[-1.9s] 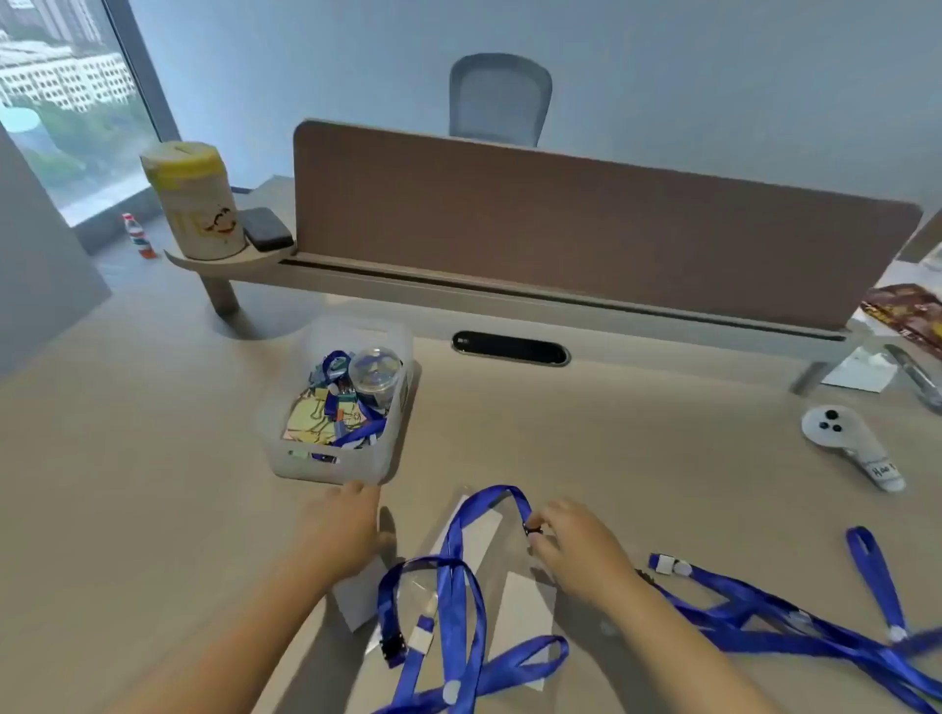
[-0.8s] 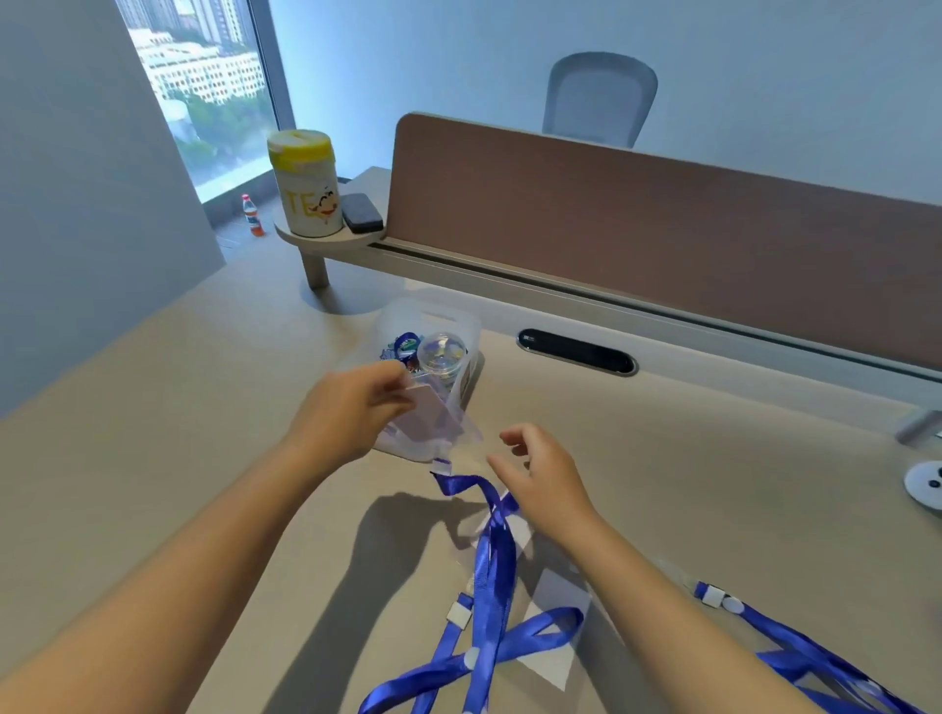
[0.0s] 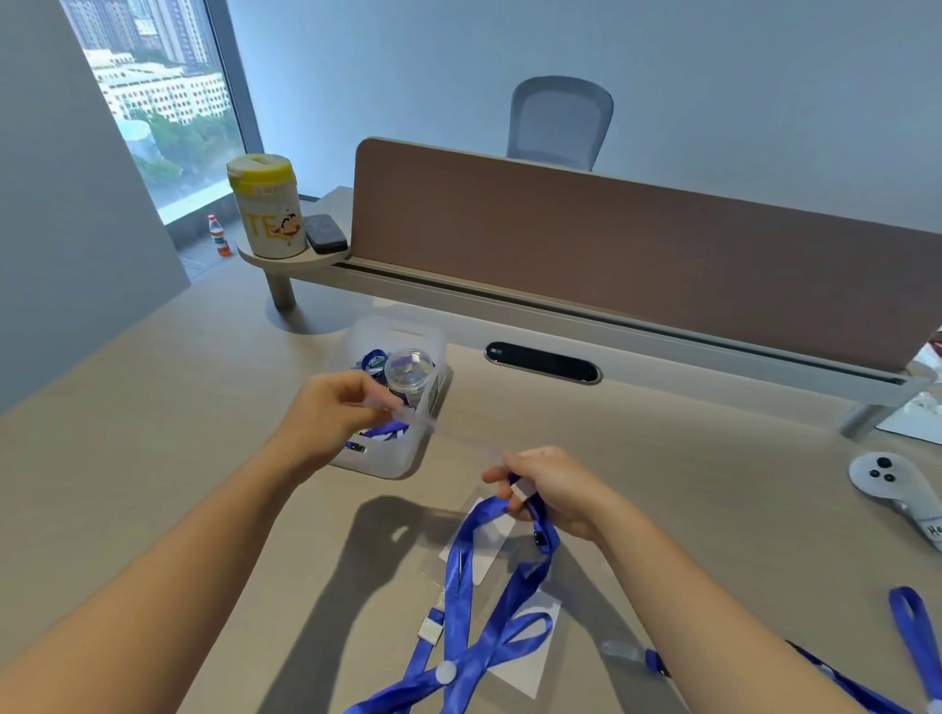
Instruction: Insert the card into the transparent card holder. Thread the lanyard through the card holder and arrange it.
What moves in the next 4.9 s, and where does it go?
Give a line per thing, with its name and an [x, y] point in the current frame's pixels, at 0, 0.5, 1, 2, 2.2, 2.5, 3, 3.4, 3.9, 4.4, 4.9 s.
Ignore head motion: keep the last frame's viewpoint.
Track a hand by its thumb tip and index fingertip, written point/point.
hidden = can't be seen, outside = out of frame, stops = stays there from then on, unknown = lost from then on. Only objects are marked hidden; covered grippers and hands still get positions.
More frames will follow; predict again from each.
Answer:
transparent card holder with white card: [439, 430] [496, 456] [482, 456] [454, 475] [473, 442] [475, 419] [534, 242] [544, 260] [496, 291] [481, 384] [463, 392]
blue lanyard with black buckle: [518, 589] [528, 584] [516, 574] [506, 572] [503, 560] [510, 537] [591, 424] [628, 434] [577, 403] [530, 458] [537, 456]
left hand: [387, 413]/[395, 410] [422, 461]/[423, 426] [473, 431]/[477, 414] [471, 398]/[473, 405] [471, 385]/[484, 388] [478, 407]/[487, 393] [512, 264]/[511, 252] [513, 284]/[523, 277] [479, 295]/[480, 296] [465, 385]/[467, 395] [448, 390]/[451, 397]
right hand: [496, 453]/[483, 481] [487, 436]/[496, 453] [479, 440]/[470, 444] [474, 410]/[470, 426] [482, 403]/[475, 414] [495, 380]/[494, 387] [551, 234]/[547, 261] [581, 248]/[576, 262] [587, 239]/[572, 238] [543, 453]/[534, 457] [547, 449]/[537, 447]

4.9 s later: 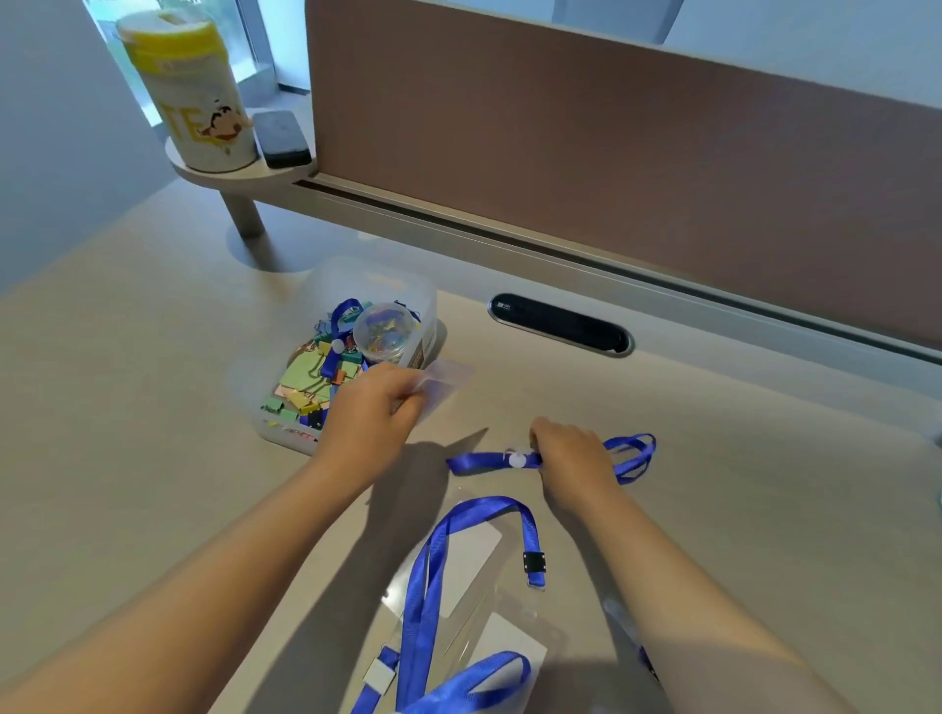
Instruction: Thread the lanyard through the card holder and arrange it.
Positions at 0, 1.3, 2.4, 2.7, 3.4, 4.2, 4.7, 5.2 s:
transparent card holder with white card: [436, 387] [191, 304] [628, 531] [618, 521] [643, 516] [617, 436] [520, 474] [448, 636]
blue lanyard with black buckle: [537, 459] [336, 376] stops
left hand: [419, 378]/[424, 385] [166, 295]/[195, 291] [612, 526]/[626, 505] [625, 473]/[628, 444] [630, 436]/[648, 427] [582, 420]/[604, 381] [474, 496]/[507, 472] [460, 615]/[476, 583]
right hand: [551, 447]/[539, 443] [353, 367]/[346, 346] [699, 637]/[693, 646] [740, 546]/[710, 520] [689, 452]/[697, 494] [640, 428]/[615, 460] [525, 492]/[514, 521] [464, 609]/[450, 595]

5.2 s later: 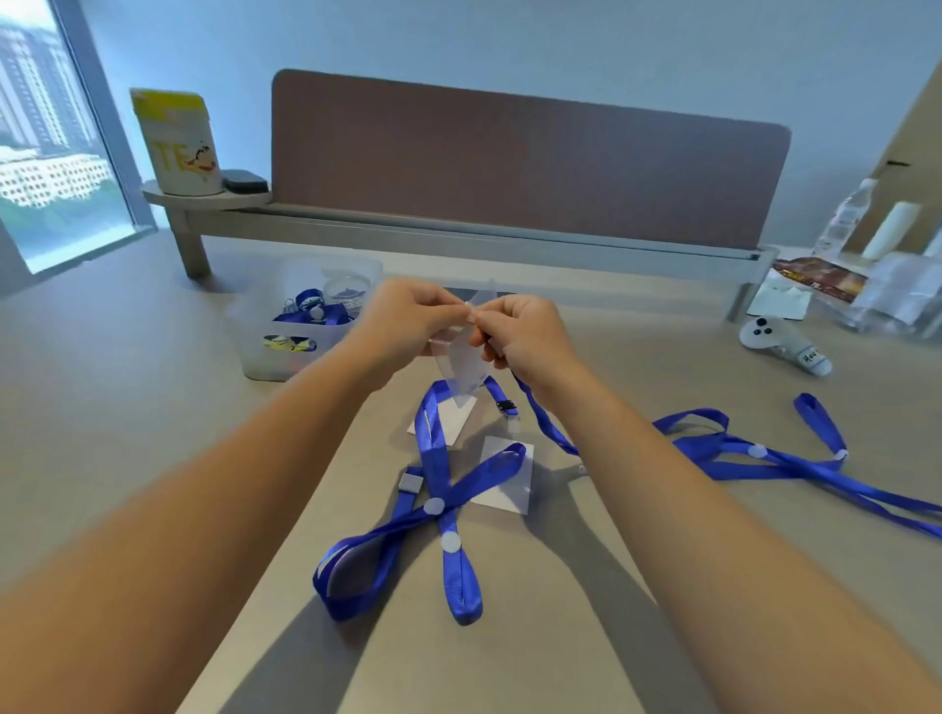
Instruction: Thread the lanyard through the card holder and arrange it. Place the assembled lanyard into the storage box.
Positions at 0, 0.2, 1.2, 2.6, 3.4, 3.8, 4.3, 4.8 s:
transparent card holder with white card: [464, 350] [469, 358] [455, 267] [423, 286] [433, 326] stops
blue lanyard with white buckle: [552, 430] [558, 441] [503, 290] [611, 275] [588, 294] [584, 294] [593, 321] [593, 321]
left hand: [470, 299]/[474, 305] [471, 300]/[471, 306] [425, 307]/[440, 376] [432, 301]/[426, 295] [432, 332]/[429, 335] [441, 327]/[434, 324] [434, 364]/[425, 361] [451, 433]/[422, 433]
right hand: [471, 306]/[458, 327] [470, 303]/[460, 317] [471, 260]/[461, 263] [628, 303]/[621, 298] [619, 333]/[626, 324] [613, 339]/[617, 328] [561, 352]/[552, 352] [511, 429]/[519, 444]

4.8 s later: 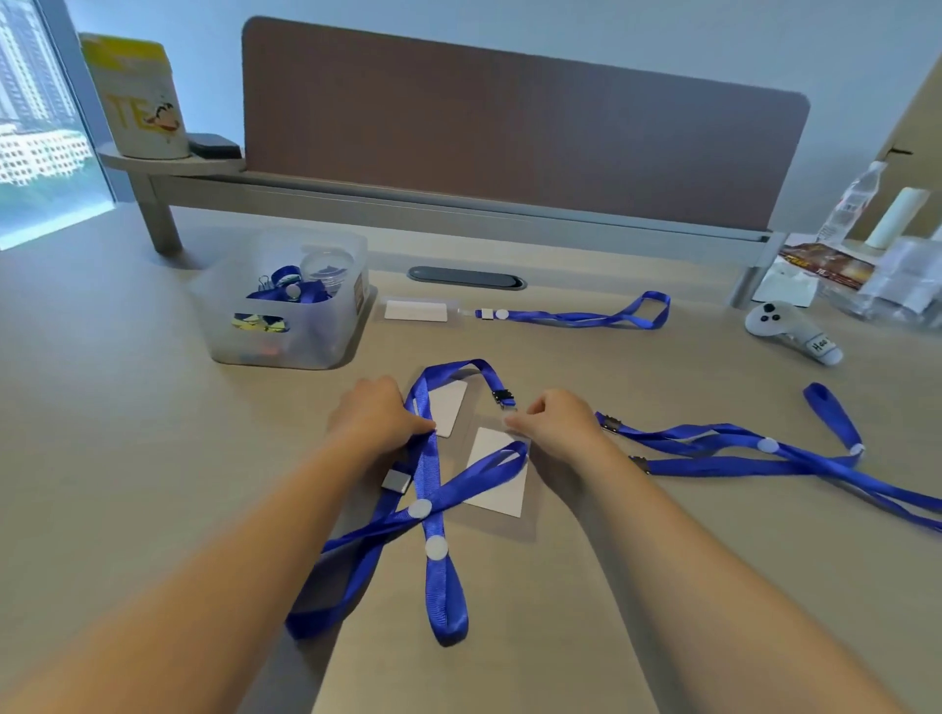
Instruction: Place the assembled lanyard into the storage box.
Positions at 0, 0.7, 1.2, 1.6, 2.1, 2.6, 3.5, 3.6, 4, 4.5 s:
transparent card holder with white card: [499, 471] [518, 340] [516, 358] [476, 330] [449, 316] [396, 298] [449, 362] [465, 367] [429, 365] [425, 378]
blue lanyard with black buckle: [428, 471] [451, 440] [456, 449] [458, 457] [475, 458] [467, 452] [478, 451] stops
left hand: [437, 423]/[405, 423] [446, 292]/[428, 253] [472, 300]/[481, 315] [424, 295]/[431, 303] [409, 278]/[417, 290] [338, 282]/[349, 287] [457, 295]/[454, 281] [449, 326]/[447, 305] [435, 332]/[428, 323] [434, 263]/[435, 272]
right hand: [503, 419]/[512, 435] [499, 293]/[502, 284] [493, 273]/[485, 262] [506, 309]/[480, 295] [481, 301]/[482, 307] [464, 328]/[469, 338] [463, 315]/[454, 328] [461, 314]/[455, 327] [462, 299]/[451, 312] [454, 282]/[448, 297]

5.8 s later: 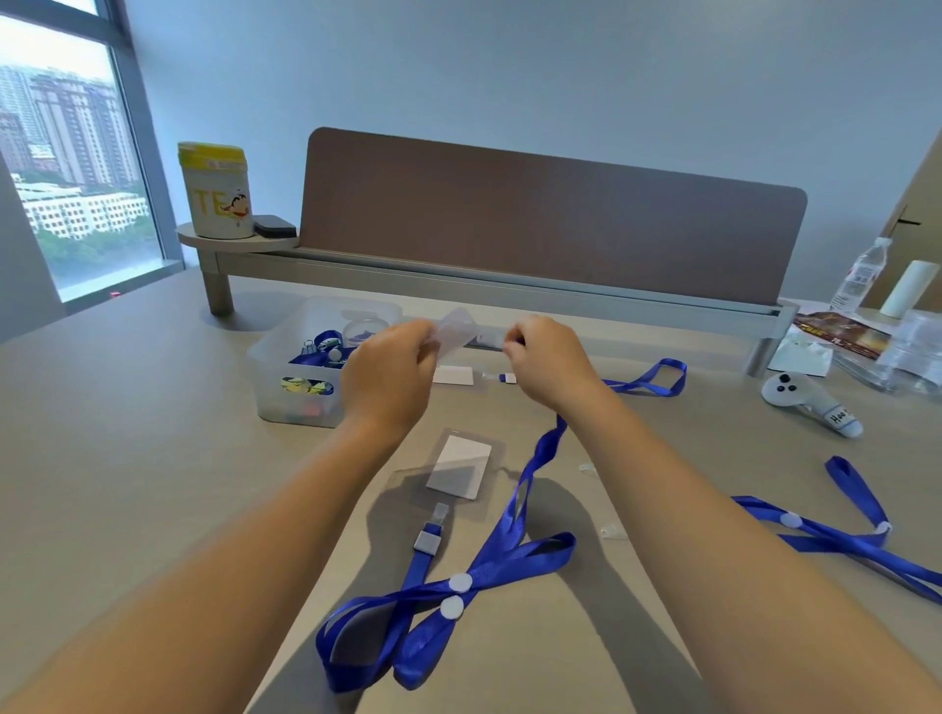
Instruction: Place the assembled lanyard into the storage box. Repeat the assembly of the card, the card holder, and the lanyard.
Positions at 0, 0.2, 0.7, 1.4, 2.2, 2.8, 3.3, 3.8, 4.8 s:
transparent card holder with white card: [452, 333] [424, 357] [415, 418] [408, 423] [260, 332] [214, 327] [349, 328] [534, 413] [516, 387]
blue lanyard with black buckle: [515, 508] [497, 471] [496, 516] [494, 509] [372, 288] [318, 344] [357, 350] stops
blue lanyard with black buckle: [795, 521] [795, 521] [795, 521] [795, 521] [795, 521] [795, 521] [795, 521] [807, 526] [638, 494]
left hand: [430, 326]/[427, 322] [408, 340]/[406, 338] [405, 389]/[406, 388] [400, 389]/[397, 383] [235, 300]/[244, 302] [184, 300]/[197, 302] [325, 319]/[340, 320] [512, 407]/[525, 391] [505, 340]/[513, 342]
right hand: [515, 341]/[506, 348] [540, 287]/[520, 286] [514, 488]/[507, 488] [517, 485]/[514, 476] [397, 262]/[395, 261] [363, 347]/[362, 339] [460, 361]/[450, 359] [633, 477]/[636, 479] [576, 344]/[567, 363]

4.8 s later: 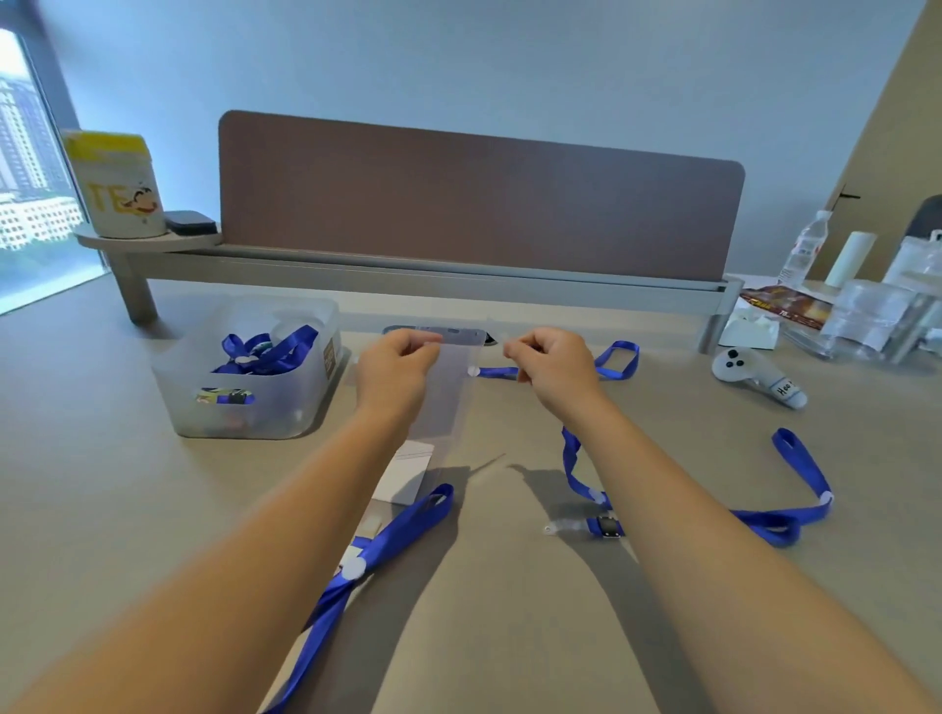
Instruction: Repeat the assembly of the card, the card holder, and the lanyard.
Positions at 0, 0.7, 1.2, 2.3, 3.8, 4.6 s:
transparent card holder with white card: [446, 383] [438, 360] [439, 347] [428, 380] [373, 307] [345, 349]
blue lanyard with black buckle: [581, 486] [526, 486] [508, 477] [509, 477] [474, 465] [577, 353]
left hand: [429, 333]/[440, 335] [419, 349]/[422, 324] [414, 348]/[425, 313] [432, 335]/[433, 342] [392, 317]/[397, 320] [361, 367]/[361, 370]
right hand: [506, 333]/[501, 353] [455, 355]/[455, 381] [455, 332]/[440, 359] [430, 350]/[421, 359] [477, 362]/[471, 368] [587, 331]/[582, 334]

